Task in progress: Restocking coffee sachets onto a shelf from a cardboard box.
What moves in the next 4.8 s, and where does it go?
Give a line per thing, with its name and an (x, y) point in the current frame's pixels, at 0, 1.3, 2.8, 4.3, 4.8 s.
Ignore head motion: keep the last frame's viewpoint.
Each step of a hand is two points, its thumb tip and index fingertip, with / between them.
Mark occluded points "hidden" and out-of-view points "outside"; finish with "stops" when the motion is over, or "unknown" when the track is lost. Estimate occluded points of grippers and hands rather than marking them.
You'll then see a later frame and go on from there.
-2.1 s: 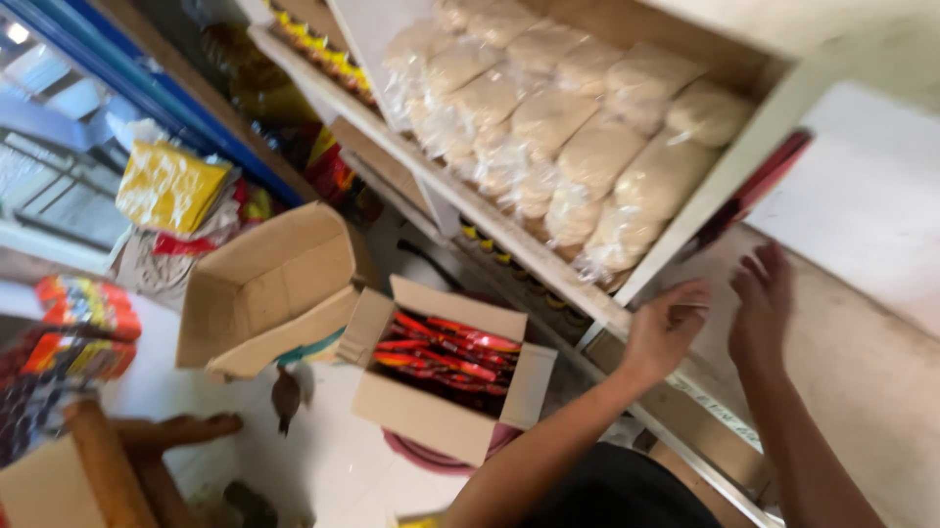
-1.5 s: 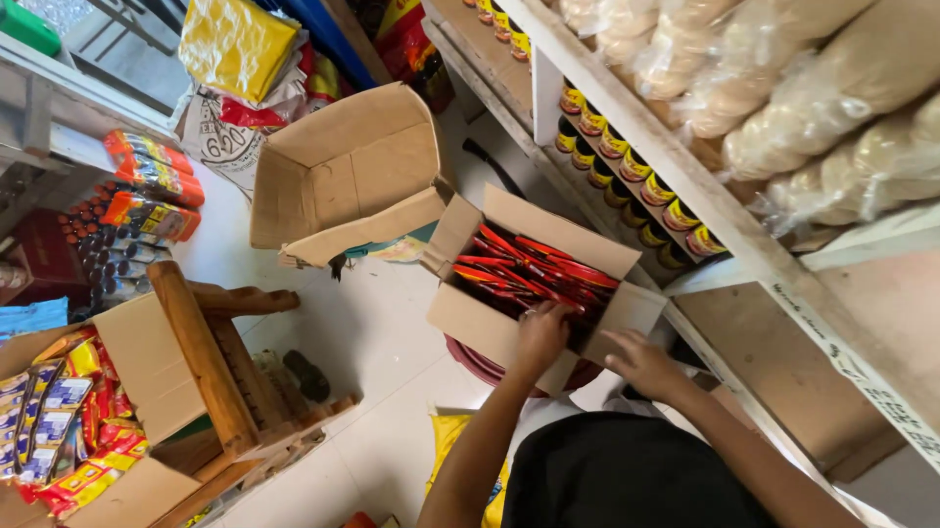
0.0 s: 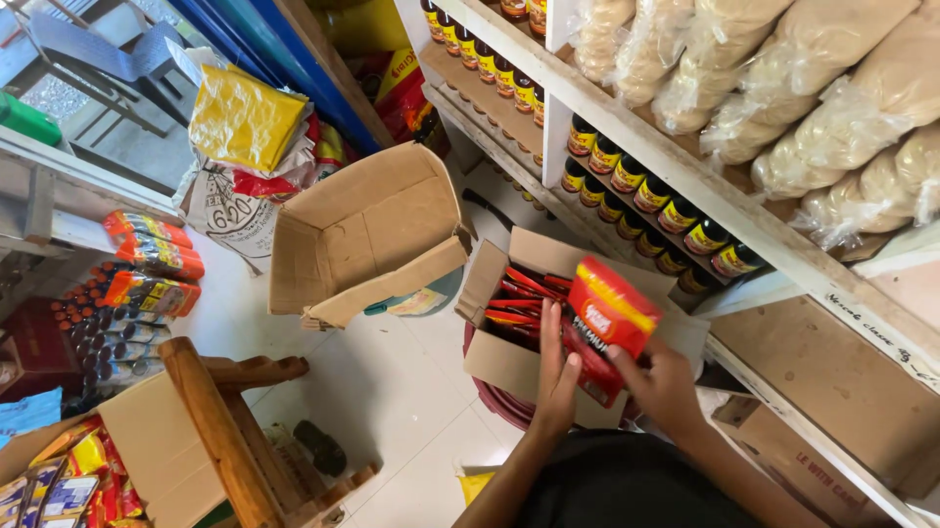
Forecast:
red Great Taste coffee pouch: (605, 329) (656, 373) (699, 327) outside outside
left hand: (577, 356)/(558, 306) (624, 349)/(630, 327) (690, 318)/(681, 311) (932, 229)/(928, 175) (917, 211)/(900, 198)
right hand: (615, 356)/(619, 342) (672, 322)/(677, 328) (733, 386)/(729, 379) (910, 225)/outside (908, 206)/outside

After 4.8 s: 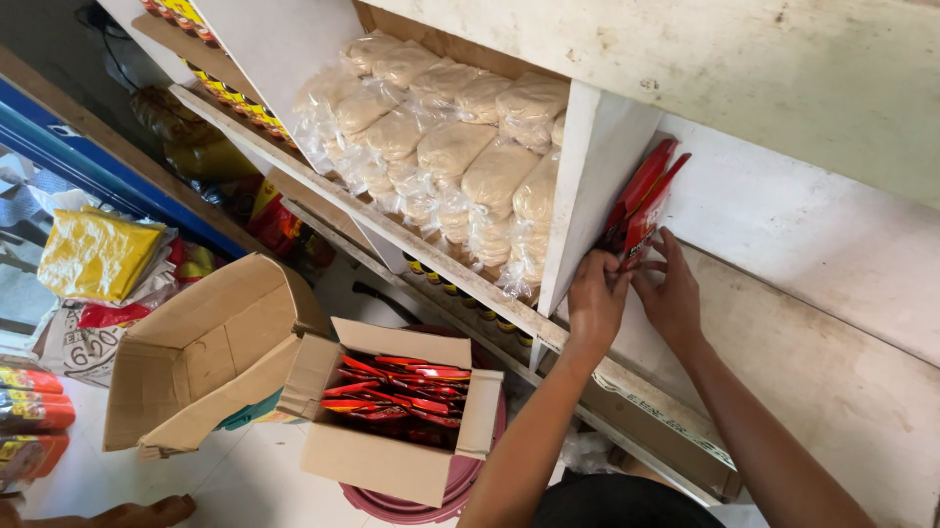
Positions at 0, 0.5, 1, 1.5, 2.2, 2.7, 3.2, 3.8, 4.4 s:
red Great Taste coffee pouch: (648, 214) (660, 206) (663, 208) (663, 209) (667, 206) (663, 202) (668, 202) stops
right hand: (629, 274)/(664, 227) (626, 262)/(665, 219) (628, 260)/(669, 217) (635, 253)/(675, 203) stops

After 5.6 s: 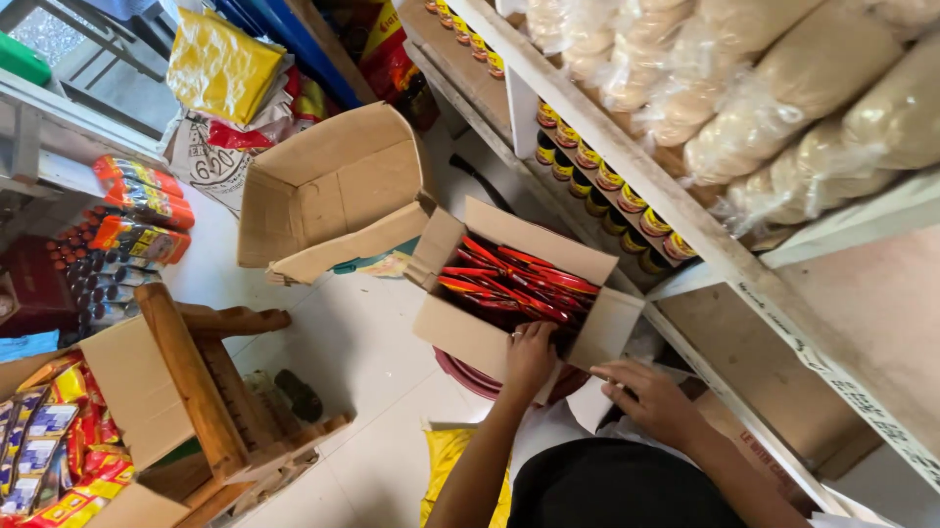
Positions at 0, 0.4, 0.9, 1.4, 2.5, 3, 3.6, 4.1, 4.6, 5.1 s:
red Great Taste coffee pouch: hidden (548, 311) (553, 332) (553, 367) (589, 323) (599, 324) (588, 325) (595, 306) (618, 358) (620, 379)
left hand: (550, 346)/(552, 325) (552, 339)/(563, 321) (544, 353)/(547, 346) (505, 345)/(511, 347) (582, 375)/(584, 352) (563, 359)/(571, 345) (564, 351)/(563, 330) (569, 326)/(566, 313) (575, 316)/(578, 277) (613, 323)/(609, 345)
right hand: (606, 390)/(594, 372) (601, 409)/(592, 387) (617, 367)/(605, 362) (595, 367)/(584, 355) (602, 379)/(598, 360) (608, 384)/(602, 376) (609, 383)/(608, 365) (618, 348)/(632, 342) (678, 332)/(658, 325) (652, 324)/(643, 343)

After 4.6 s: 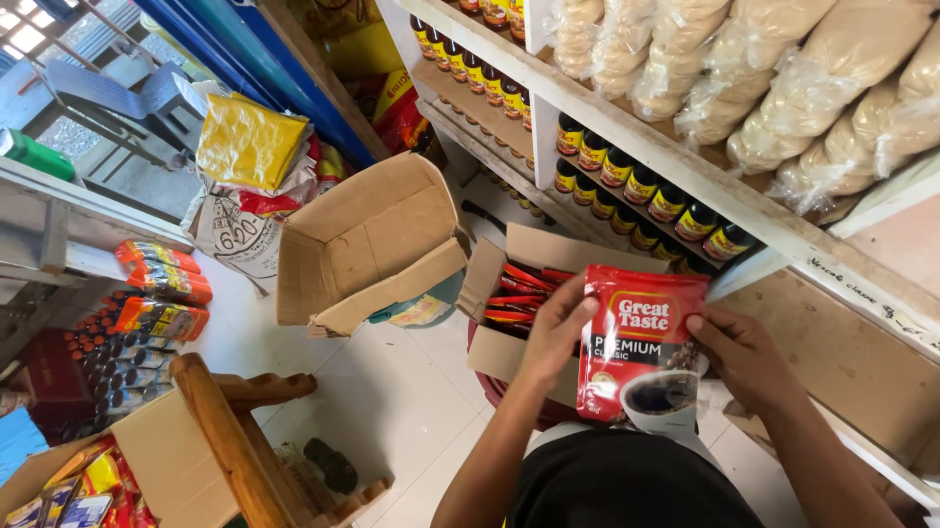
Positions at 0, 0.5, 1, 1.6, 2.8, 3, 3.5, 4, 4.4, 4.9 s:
red Great Taste coffee pouch: (640, 349) (644, 365) (650, 370) (644, 367) (638, 355) (641, 337) (641, 343) (645, 359) (651, 351) (658, 331)
left hand: (595, 305)/(595, 273) (633, 309)/(630, 330) (631, 318)/(635, 335) (631, 320)/(628, 320) (632, 331)/(630, 321) (639, 333)/(637, 314) (630, 326)/(627, 319) (634, 319)/(632, 327) (633, 317)/(631, 324) (653, 326)/(644, 320)
right hand: (697, 323)/(676, 318) (670, 311)/(664, 332) (676, 301)/(669, 330) (663, 324)/(670, 340) (660, 333)/(661, 322) (659, 332)/(664, 317) (655, 333)/(660, 328) (668, 315)/(663, 311) (672, 326)/(681, 334) (673, 320)/(681, 340)

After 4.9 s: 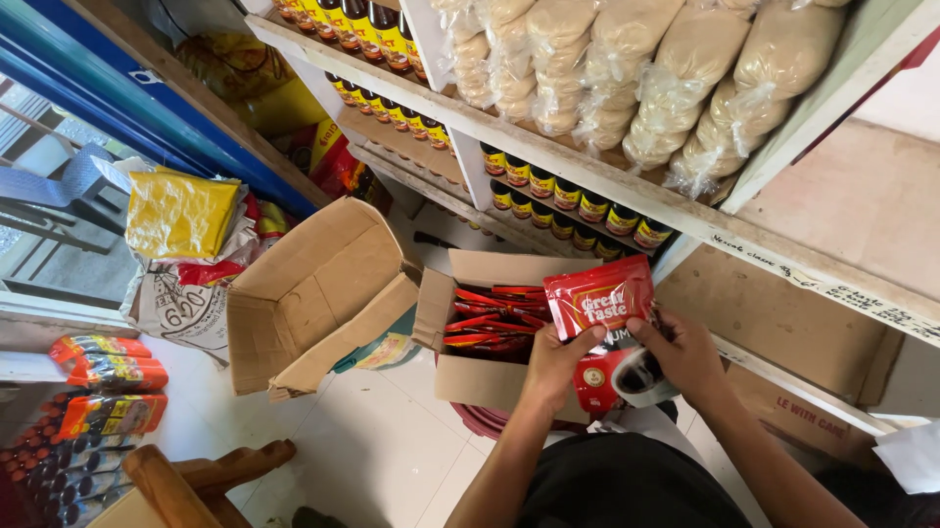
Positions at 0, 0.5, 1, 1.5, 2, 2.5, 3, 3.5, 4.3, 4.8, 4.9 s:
red Great Taste coffee pouch: (611, 334) (592, 309) (626, 310) (754, 282) (836, 157) (834, 133) (842, 128) (842, 123) stops
left hand: (605, 331)/(598, 326) (594, 318)/(591, 318) (624, 336)/(622, 330) (736, 327)/(742, 300) (813, 205)/(806, 169) (805, 210)/(799, 178) (803, 196)/(790, 181) (791, 204)/(775, 194) (793, 204)/(774, 203) stops
right hand: (623, 322)/(634, 341) (647, 327)/(653, 369) (676, 324)/(662, 335) (773, 314)/(799, 274) (805, 222)/(846, 159) (820, 190)/(863, 139) (815, 183)/(860, 130) (817, 174)/(854, 121) (822, 176)/(861, 122) (815, 179)/(858, 122) (814, 180)/(856, 119)

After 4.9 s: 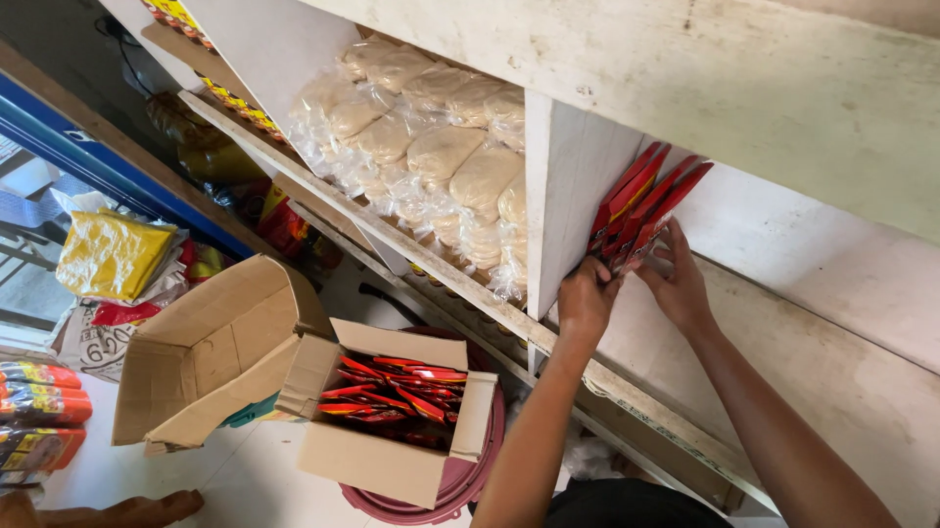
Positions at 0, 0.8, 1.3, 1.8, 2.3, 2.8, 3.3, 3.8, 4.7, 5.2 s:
red Great Taste coffee pouch: hidden hidden hidden hidden (406, 373) (411, 378) (413, 425) (401, 421) (421, 392) (404, 367)
left hand: (622, 283)/(605, 280) (625, 284)/(610, 282) (627, 286)/(613, 287) (591, 389)/(584, 381) (427, 414)/(428, 378) (425, 408)/(423, 405) (379, 413)/(389, 378) (389, 388)/(392, 392) (411, 402)/(405, 397) (403, 394)/(397, 384)
right hand: (628, 263)/(667, 215) (631, 266)/(671, 218) (633, 271)/(671, 221) (700, 338)/(710, 303) (425, 432)/(422, 405) (425, 449)/(425, 425) (422, 398)/(429, 378) (410, 385)/(414, 390) (429, 389)/(439, 391) (417, 416)/(428, 409)

